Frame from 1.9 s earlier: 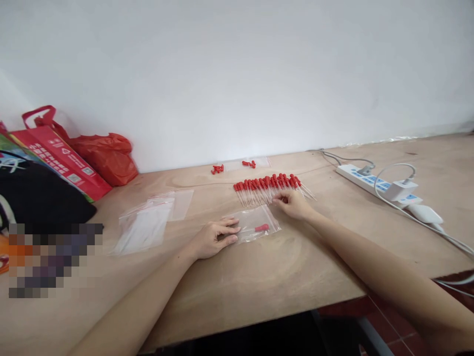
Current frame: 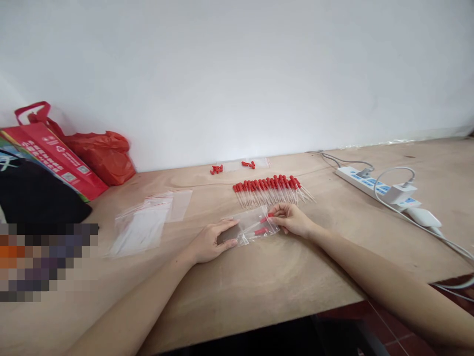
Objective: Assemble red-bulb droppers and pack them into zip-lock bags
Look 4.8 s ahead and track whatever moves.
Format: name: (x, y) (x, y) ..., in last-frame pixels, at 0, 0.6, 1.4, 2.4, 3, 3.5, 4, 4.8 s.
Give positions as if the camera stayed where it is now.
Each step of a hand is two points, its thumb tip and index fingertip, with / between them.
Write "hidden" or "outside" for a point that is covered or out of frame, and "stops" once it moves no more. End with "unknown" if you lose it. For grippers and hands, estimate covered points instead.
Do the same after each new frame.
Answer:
red-bulb dropper: (263, 220) (251, 227) (251, 227) (251, 227) (251, 227) (251, 227) (251, 227) hidden
red-bulb dropper: hidden hidden (264, 180) (262, 217) (250, 223) (250, 223) (250, 223) hidden
red-bulb dropper: hidden hidden hidden hidden hidden hidden (284, 190) (261, 213)
left hand: (236, 242)/(241, 222) (236, 243)/(240, 232) (235, 243)/(240, 232) (236, 241)/(239, 220) (236, 242)/(240, 227) (235, 243)/(240, 229) (235, 242)/(240, 229) (236, 241)/(239, 221)
right hand: (267, 218)/(273, 216) (273, 201)/(273, 201) (262, 180)/(262, 180) (270, 214)/(271, 210) (270, 203)/(270, 204) (263, 190)/(263, 185) (285, 187)/(292, 178) (265, 213)/(267, 211)

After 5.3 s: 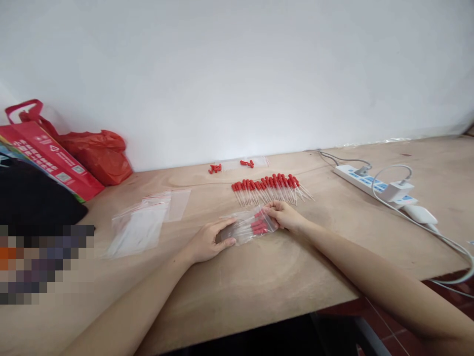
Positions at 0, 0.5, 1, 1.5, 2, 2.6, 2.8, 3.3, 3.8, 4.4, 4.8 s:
clear zip-lock bag: (250, 224) (250, 224) (249, 225) (249, 225) (250, 225) (249, 224) (249, 223) (250, 224) (247, 225) (240, 239) (203, 203)
red-bulb dropper: hidden hidden hidden (282, 190) (278, 199) (263, 208) (260, 209) (252, 217) hidden hidden hidden
left hand: (235, 240)/(239, 220) (235, 240)/(239, 225) (234, 242)/(239, 226) (234, 242)/(238, 226) (234, 241)/(238, 224) (234, 241)/(238, 219) (234, 241)/(237, 218) (235, 241)/(237, 218) (236, 240)/(239, 220) (247, 257)/(259, 241) (219, 218)/(221, 208)
right hand: (260, 208)/(265, 212) (270, 201)/(269, 200) (269, 194)/(268, 188) (280, 196)/(282, 176) (276, 198)/(286, 189) (268, 204)/(271, 203) (270, 202)/(269, 201) (261, 208)/(264, 208) (255, 210)/(258, 217) (255, 223)/(248, 219) (261, 215)/(257, 213)

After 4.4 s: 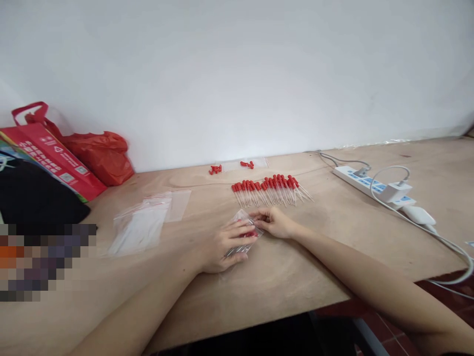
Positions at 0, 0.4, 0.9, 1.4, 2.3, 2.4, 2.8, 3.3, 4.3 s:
clear zip-lock bag: (239, 238) (203, 203) (197, 202) stops
clear zip-lock bag: hidden hidden (133, 231) (127, 234) (240, 224) (240, 225) (241, 226) (245, 226) (251, 227)
left hand: (247, 256)/(258, 240) (219, 218)/(221, 209) (179, 196)/(171, 191) (150, 219)/(142, 223) (244, 240)/(248, 223) (245, 240)/(248, 223) (236, 235)/(239, 216) unknown
right hand: (254, 223)/(247, 220) (260, 216)/(256, 214) (260, 217)/(257, 215) (261, 218)/(258, 217) (264, 234)/(261, 231) (263, 240)/(257, 234) (263, 235)/(254, 235) (267, 200)/(268, 202) (281, 176)/(284, 173)

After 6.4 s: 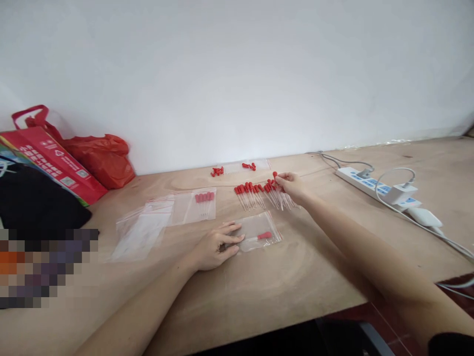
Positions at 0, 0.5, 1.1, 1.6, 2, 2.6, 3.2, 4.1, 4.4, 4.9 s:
red-bulb dropper: (278, 188) (271, 218) (256, 233) (256, 233) (256, 233) (256, 233) (256, 233) (256, 233) (256, 233) hidden
red-bulb dropper: hidden hidden hidden hidden (288, 199) (266, 219) (256, 230) (256, 230) (256, 230) hidden
red-bulb dropper: hidden hidden hidden hidden hidden hidden hidden (287, 202) (273, 210) (258, 225)
left hand: (237, 249)/(247, 239) (239, 249)/(243, 222) (239, 249)/(241, 237) (238, 250)/(240, 241) (238, 249)/(234, 244) (239, 248)/(243, 227) (238, 250)/(240, 239) (239, 250)/(240, 239) (238, 249)/(242, 228) (239, 248)/(243, 226)
right hand: (276, 179)/(275, 181) (277, 207)/(280, 206) (272, 205)/(270, 208) (261, 192)/(259, 184) (287, 194)/(287, 183) (270, 217)/(272, 214) (283, 190)/(284, 190) (283, 197)/(292, 184) (274, 207)/(276, 202) (266, 223)/(265, 222)

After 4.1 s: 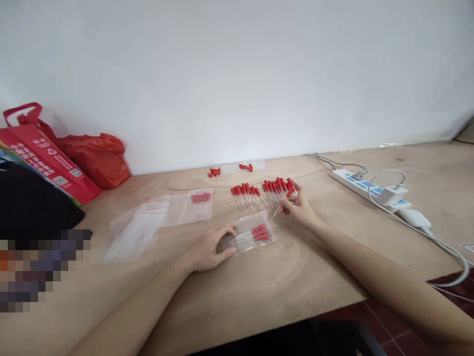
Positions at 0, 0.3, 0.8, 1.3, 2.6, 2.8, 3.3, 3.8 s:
red-bulb dropper: (282, 203) (269, 211) (254, 226) (249, 228) (249, 228) hidden hidden hidden
red-bulb dropper: hidden hidden hidden hidden hidden (259, 220) (250, 224) hidden
left hand: (234, 251)/(236, 240) (233, 250)/(237, 229) (234, 249)/(238, 227) (234, 250)/(232, 241) (234, 250)/(238, 229) (235, 250)/(238, 228) (234, 250)/(239, 231) (234, 251)/(238, 236)
right hand: (279, 199)/(288, 186) (269, 208)/(272, 203) (262, 224)/(261, 223) (280, 189)/(281, 189) unknown

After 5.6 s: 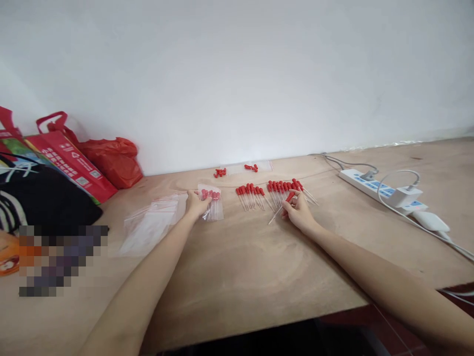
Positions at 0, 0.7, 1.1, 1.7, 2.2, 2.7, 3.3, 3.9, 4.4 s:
clear zip-lock bag: hidden (141, 227) (248, 224) (250, 227) stops
red-bulb dropper: (282, 207) (282, 205) (283, 204) (283, 203) (264, 216) (253, 229) stops
left hand: (211, 197)/(199, 192) (162, 221)/(162, 223) (250, 233)/(247, 222) (247, 253)/(255, 232) (245, 253)/(255, 238) (246, 253)/(256, 239) (233, 241)/(239, 231) (234, 246)/(241, 229) (235, 245)/(238, 222)
right hand: (281, 202)/(289, 193) (282, 201)/(288, 192) (285, 197)/(290, 193) (286, 197)/(291, 193) (271, 210)/(275, 209) (261, 226)/(259, 231) (266, 198)/(263, 191) (279, 199)/(287, 182) (285, 201)/(293, 186)

